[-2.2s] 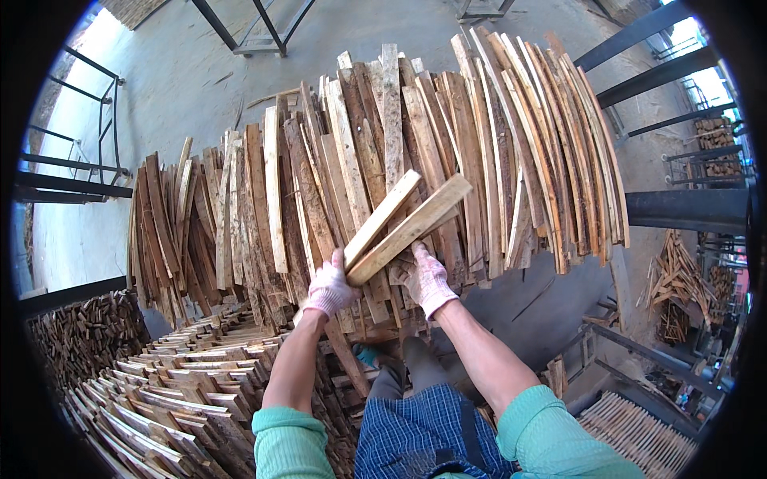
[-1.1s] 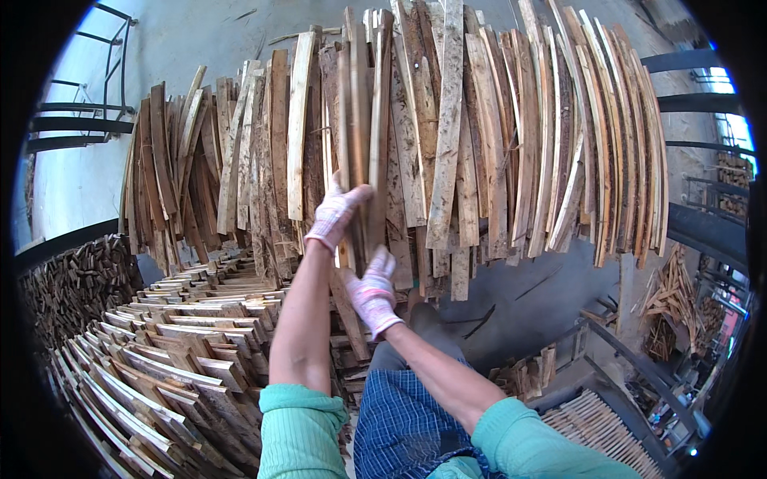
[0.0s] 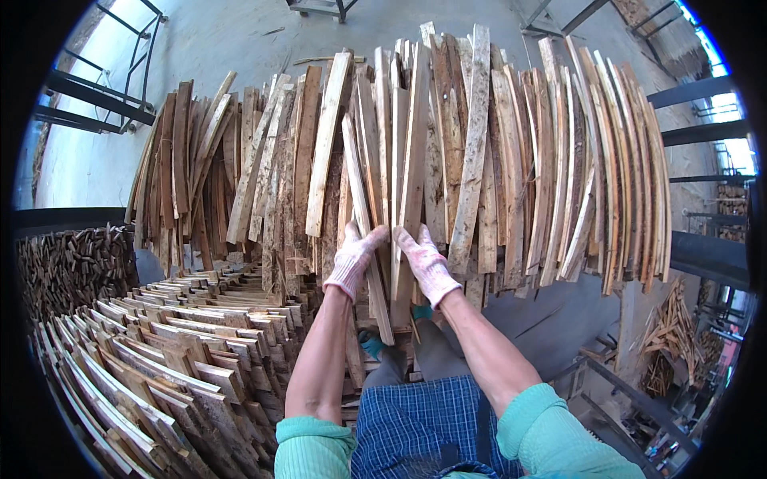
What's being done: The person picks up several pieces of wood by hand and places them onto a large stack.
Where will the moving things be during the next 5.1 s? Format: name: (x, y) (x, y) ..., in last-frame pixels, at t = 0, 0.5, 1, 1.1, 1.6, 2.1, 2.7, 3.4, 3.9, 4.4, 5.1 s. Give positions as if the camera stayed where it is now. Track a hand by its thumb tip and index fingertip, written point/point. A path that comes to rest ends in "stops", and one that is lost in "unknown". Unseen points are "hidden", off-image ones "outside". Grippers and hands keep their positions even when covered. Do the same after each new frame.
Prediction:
bundle of pale wooden slats: (391, 192) (474, 261) (473, 315) (468, 312) (231, 451) hidden hidden hidden (103, 448) hidden outside
thin wooden stick: hidden hidden (573, 423) (552, 439) outside hidden hidden hidden hidden hidden hidden
left hand: (389, 227)/(356, 219) (508, 312)/(461, 294) (444, 298)/(442, 295) (436, 297)/(429, 294) outside/(186, 398) unknown
right hand: (394, 232)/(420, 225) (487, 294)/(478, 256) (447, 297)/(446, 293) (430, 304)/(436, 280) unknown

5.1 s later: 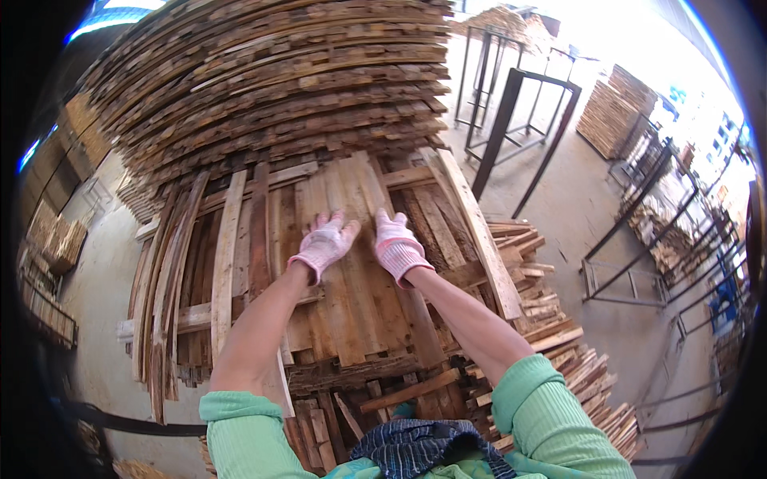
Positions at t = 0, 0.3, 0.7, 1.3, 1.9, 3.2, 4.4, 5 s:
bundle of pale wooden slats: (360, 257) (367, 259) (371, 273) (361, 264) (370, 264) stops
bundle of brown wooden slats: hidden hidden hidden hidden hidden hidden (626, 450) (593, 448)
thin wooden stick: (501, 321) (501, 321) (501, 321) (501, 321) (489, 299) hidden hidden hidden
left hand: (358, 226)/(338, 211) (368, 218)/(358, 199) (405, 246)/(397, 236) (403, 238)/(396, 223) (405, 241)/(400, 214) (391, 239)/(397, 221) outside/(560, 465) (543, 448)/(530, 437)
right hand: (372, 235)/(382, 218) (436, 213)/(447, 188) (472, 205)/(480, 175) (460, 213)/(466, 178) (424, 231)/(429, 211) (671, 254)/(681, 229) outside (545, 462)/(544, 466)

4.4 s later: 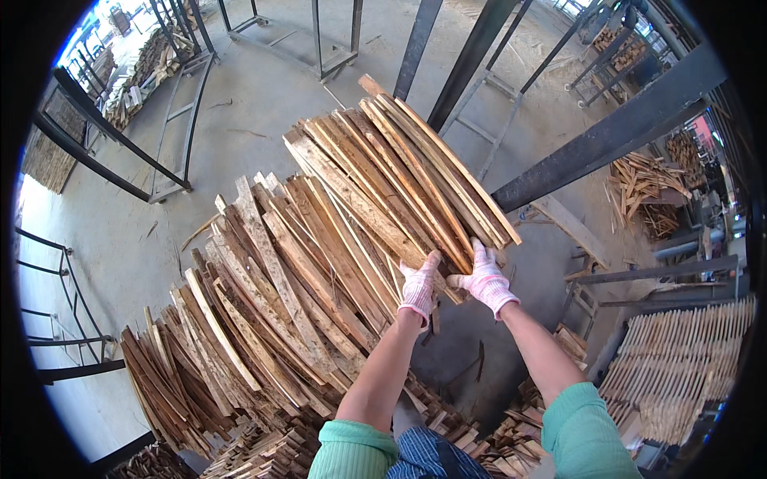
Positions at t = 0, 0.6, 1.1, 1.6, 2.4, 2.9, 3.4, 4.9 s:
bundle of brown wooden slats: (389, 192) (372, 265) (380, 284) (363, 363) hidden hidden hidden hidden
left hand: (442, 252)/(408, 258) (377, 340)/(362, 335) (377, 364)/(375, 361) (392, 419)/(373, 407) unknown
right hand: (453, 282)/(482, 241) (403, 327)/(410, 303) (408, 338)/(406, 323) (395, 386)/(388, 385) unknown

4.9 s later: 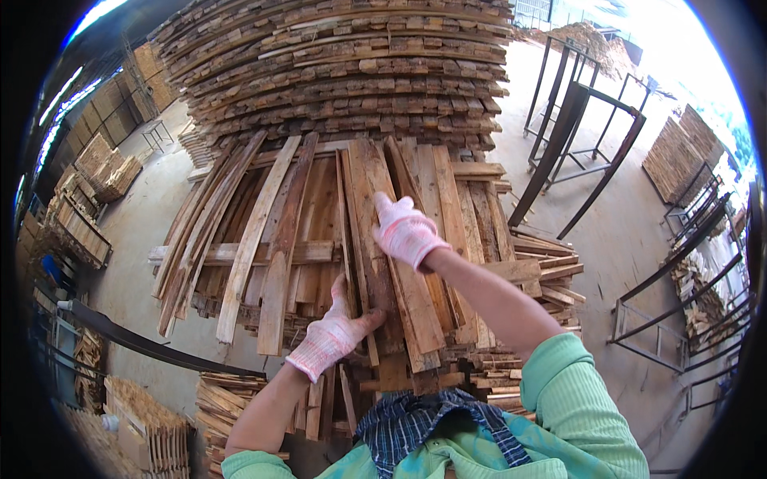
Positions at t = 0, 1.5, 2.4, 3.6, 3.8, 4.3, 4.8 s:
bundle of brown wooden slats: (393, 257) (464, 242) (440, 254) (468, 247) (473, 227) stops
bunch of narrow yellowish slats: (356, 257) (479, 232) (361, 252) (331, 259) (308, 273) (180, 250) (166, 218)
left hand: (388, 315)/(336, 275) (479, 284)/(460, 242) (366, 276)/(344, 240) (332, 304)/(309, 267) (307, 320)/(285, 274) (182, 290)/(174, 247) (165, 236)/(164, 214)
right hand: (384, 225)/(390, 202) (491, 171)/(492, 161) (460, 205)/(473, 190) (499, 227)/(501, 211) (487, 227)/(491, 202) (393, 256)/(398, 214) (267, 215)/(281, 179)

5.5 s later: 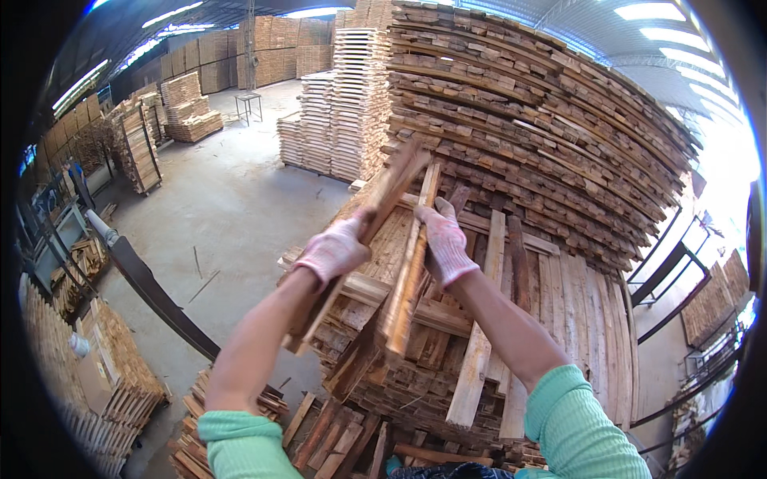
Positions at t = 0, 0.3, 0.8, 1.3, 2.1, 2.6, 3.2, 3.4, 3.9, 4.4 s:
bunch of narrow yellowish slats: (357, 239) (281, 242) (263, 272) (411, 322) (539, 298) (436, 292) (396, 317) (340, 317) (332, 305) (358, 320)
brown bark-edged slats: (415, 269) (415, 269) (380, 285) (581, 335) (597, 368) (585, 357) (577, 346) (575, 333) (575, 349) (583, 309)
left hand: (360, 250)/(369, 210) (293, 272)/(278, 209) (289, 354)/(239, 265) (418, 402)/(371, 298) (537, 380)/(506, 332) (439, 377)/(424, 308) (414, 409)/(383, 351) (365, 409)/(326, 343) (362, 422)/(311, 352) (395, 440)/(331, 359)
right hand: (417, 207)/(431, 197) (362, 224)/(390, 206) (399, 243)/(426, 217) (556, 290)/(560, 242) (594, 348)/(595, 312) (580, 342)/(590, 323) (573, 326)/(575, 300) (570, 331)/(568, 303) (570, 335)/(575, 307) (579, 315)/(569, 287)

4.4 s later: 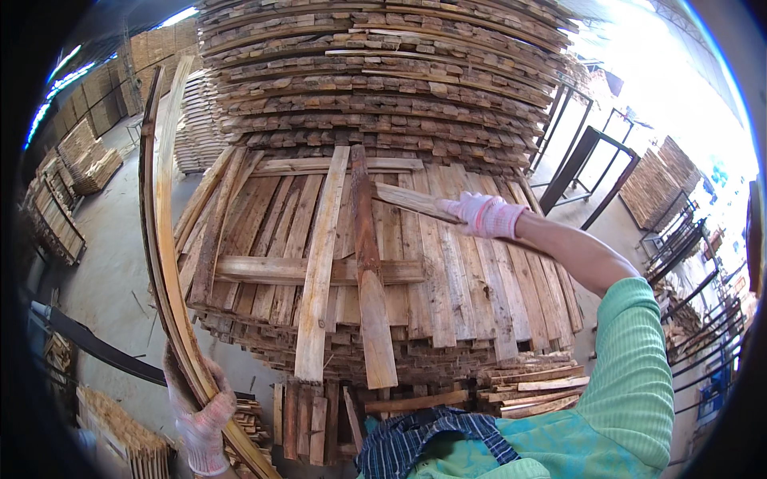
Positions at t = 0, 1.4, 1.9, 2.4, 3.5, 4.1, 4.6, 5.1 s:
bunch of narrow yellowish slats: (170, 299) (244, 462) (221, 455) (283, 432) (474, 378) (448, 405) (464, 385) (469, 319)
brown bark-edged slats: (479, 219) (429, 180) (446, 170) stops
reddish-brown plank: (368, 263) (368, 263) (342, 261) (319, 249) (324, 241) stops
left hand: (225, 405)/(177, 340) (312, 462)/(276, 445) (273, 447)/(249, 445) (312, 432)/(289, 416) (466, 375)/(467, 372) (449, 408)/(447, 399) (523, 379)/(521, 359) (546, 346)/(563, 313)
right hand: (461, 228)/(439, 200) (399, 193)/(380, 173) (315, 206)/(327, 173) (296, 196)/(315, 166) (534, 230)/(543, 214) (536, 342)/(535, 316) (560, 384)/(532, 360) (552, 313)/(538, 296)

